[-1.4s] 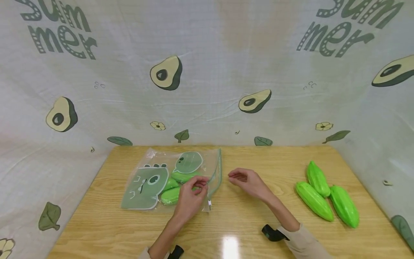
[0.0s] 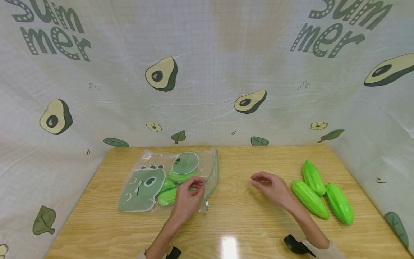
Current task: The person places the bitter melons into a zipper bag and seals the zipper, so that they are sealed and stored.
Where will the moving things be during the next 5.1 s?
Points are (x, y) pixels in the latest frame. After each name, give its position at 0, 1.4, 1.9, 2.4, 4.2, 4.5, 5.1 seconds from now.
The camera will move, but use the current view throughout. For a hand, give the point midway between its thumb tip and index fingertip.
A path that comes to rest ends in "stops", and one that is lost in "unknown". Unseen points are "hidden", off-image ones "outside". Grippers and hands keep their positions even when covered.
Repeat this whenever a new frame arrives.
green bitter melon: (310, 199) (310, 199) (310, 199) (306, 196) (294, 195) (288, 193) (280, 189)
right hand: (255, 183) (283, 181) (289, 182) (293, 186) (289, 180) (287, 178) (284, 173)

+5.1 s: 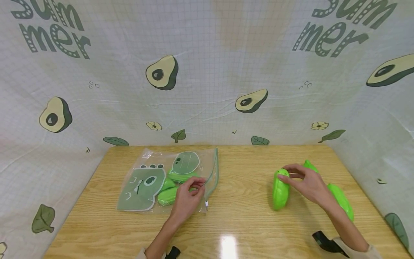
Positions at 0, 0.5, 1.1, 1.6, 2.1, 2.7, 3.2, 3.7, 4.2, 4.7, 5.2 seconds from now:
green bitter melon: (281, 189) (275, 186) (266, 182) (258, 178) (251, 174) (242, 169) (235, 166) (230, 165) (225, 164) (220, 164) (217, 164)
right hand: (285, 174) (282, 172) (276, 169) (270, 165) (263, 163) (255, 160) (248, 158) (243, 158) (236, 159) (231, 159) (229, 159)

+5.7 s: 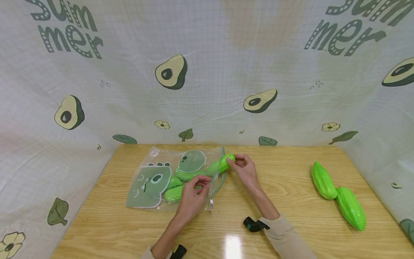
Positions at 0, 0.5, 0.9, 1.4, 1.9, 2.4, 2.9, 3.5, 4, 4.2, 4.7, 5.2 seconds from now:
green bitter melon: (221, 165) (217, 166) (215, 167) (213, 167) (211, 168) (208, 169) (206, 169) (204, 169) (203, 169) (202, 170) (199, 169) (197, 170)
right hand: (232, 159) (229, 161) (226, 162) (224, 164) (222, 166) (220, 167) (216, 169) (215, 170) (217, 171) (217, 172) (214, 173) (211, 173)

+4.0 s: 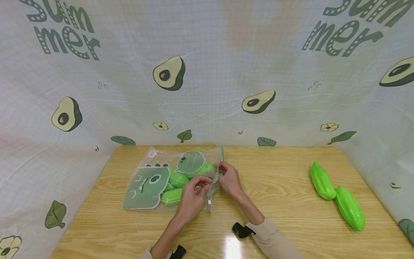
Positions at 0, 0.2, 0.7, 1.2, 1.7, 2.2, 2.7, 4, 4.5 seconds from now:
right hand: (216, 172) (216, 173) (212, 173) (210, 174) (213, 176) (216, 179) (222, 181) (245, 186) (255, 188)

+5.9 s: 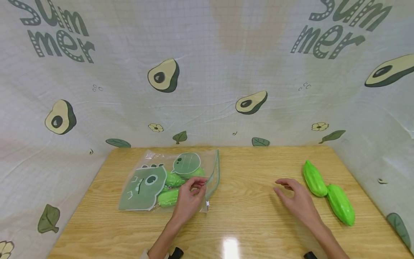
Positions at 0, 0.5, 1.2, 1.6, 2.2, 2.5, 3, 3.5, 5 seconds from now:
green bitter melon: (314, 178) (314, 178) (314, 178) (315, 179) (314, 179) (315, 179) (314, 179) (312, 178) (297, 172)
right hand: (279, 188) (295, 186) (311, 187) (317, 189) (320, 190) (321, 189) (320, 188) (317, 186) (307, 178)

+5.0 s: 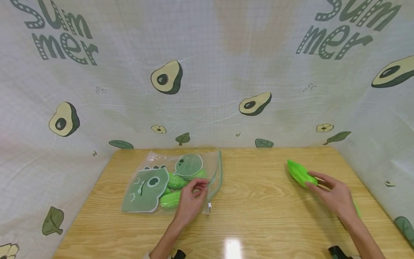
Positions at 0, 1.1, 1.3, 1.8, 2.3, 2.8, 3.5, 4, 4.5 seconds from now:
green bitter melon: (301, 174) (281, 171) (277, 170) (267, 169) (259, 169) (248, 171) (237, 172) (231, 173) (226, 173)
right hand: (312, 180) (295, 176) (291, 175) (282, 173) (274, 173) (262, 174) (250, 175) (243, 175) (237, 174)

